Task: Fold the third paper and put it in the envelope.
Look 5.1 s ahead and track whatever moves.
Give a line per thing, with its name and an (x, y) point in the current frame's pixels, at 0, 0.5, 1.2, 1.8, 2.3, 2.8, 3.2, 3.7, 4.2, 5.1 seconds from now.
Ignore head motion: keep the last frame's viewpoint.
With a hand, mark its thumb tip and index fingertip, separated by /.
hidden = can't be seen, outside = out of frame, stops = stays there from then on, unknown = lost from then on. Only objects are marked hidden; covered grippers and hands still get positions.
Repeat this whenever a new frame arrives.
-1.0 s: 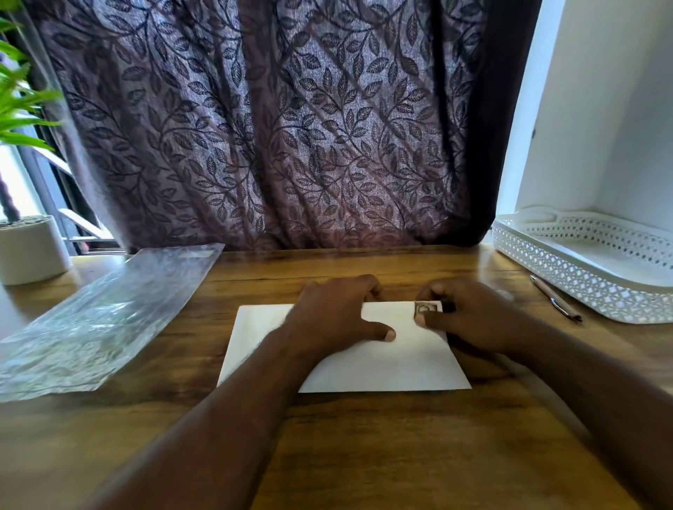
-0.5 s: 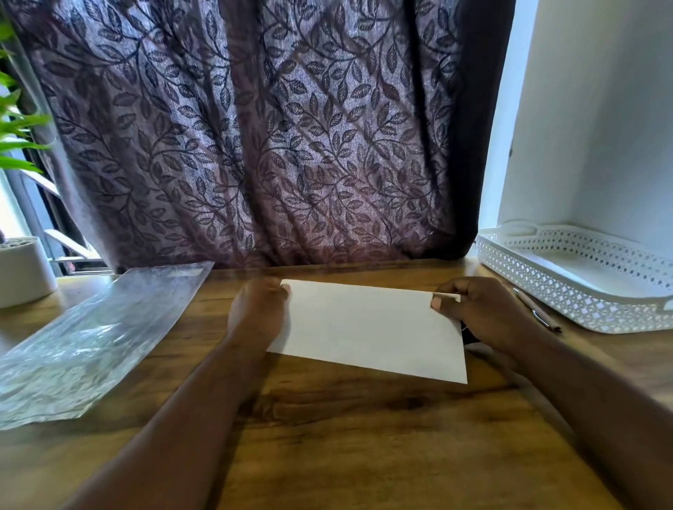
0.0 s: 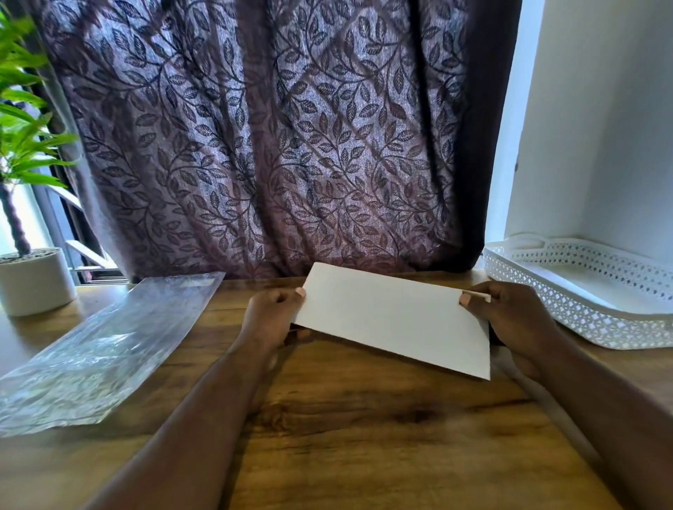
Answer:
white paper envelope: (394, 319) (407, 300) (637, 264) (582, 273) (575, 283) stops
brown metallic pen: (545, 322) (545, 322) (545, 322) (545, 322) (545, 322) (545, 322) (551, 331) (561, 345) outside outside
small roll of stamp stickers: (496, 324) (496, 324) (496, 324) (496, 324) (496, 324) (496, 324) (498, 325) (485, 302) (628, 350) (655, 363)
left hand: (301, 291)/(306, 305) (304, 278)/(319, 294) (640, 333)/(653, 338) (620, 339)/(600, 297) (568, 319)/(573, 287) (514, 317)/(492, 292) (511, 329)/(481, 311) (503, 294)/(489, 297) (660, 361)/(633, 339) outside/(655, 353)
right hand: (458, 298)/(457, 299) (492, 295)/(489, 301) outside (650, 275)/(649, 278) (649, 262)/(639, 263) (596, 321)/(579, 316) (560, 332)/(549, 327) (560, 343)/(561, 340) outside outside

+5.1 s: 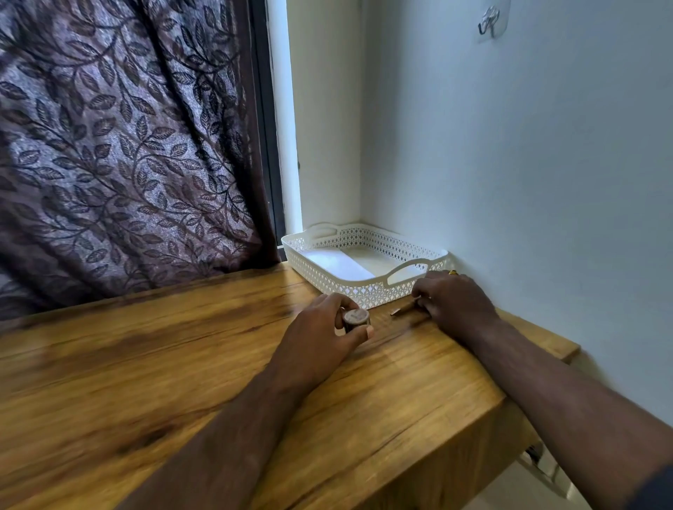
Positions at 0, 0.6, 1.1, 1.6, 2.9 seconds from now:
brown metallic pen: (414, 303) (399, 302) (405, 299) (392, 304) (392, 304)
small roll of stamp stickers: (356, 321) (354, 320) (357, 322) (366, 321) (401, 305)
left hand: (374, 329)/(360, 312) (371, 329)/(360, 308) (373, 331)/(363, 314) (374, 334)/(369, 303) (356, 315)/(362, 297)
right hand: (421, 304)/(414, 301) (414, 302)/(407, 301) (427, 296)/(422, 298) (379, 344)/(368, 309) (390, 311)/(410, 309)

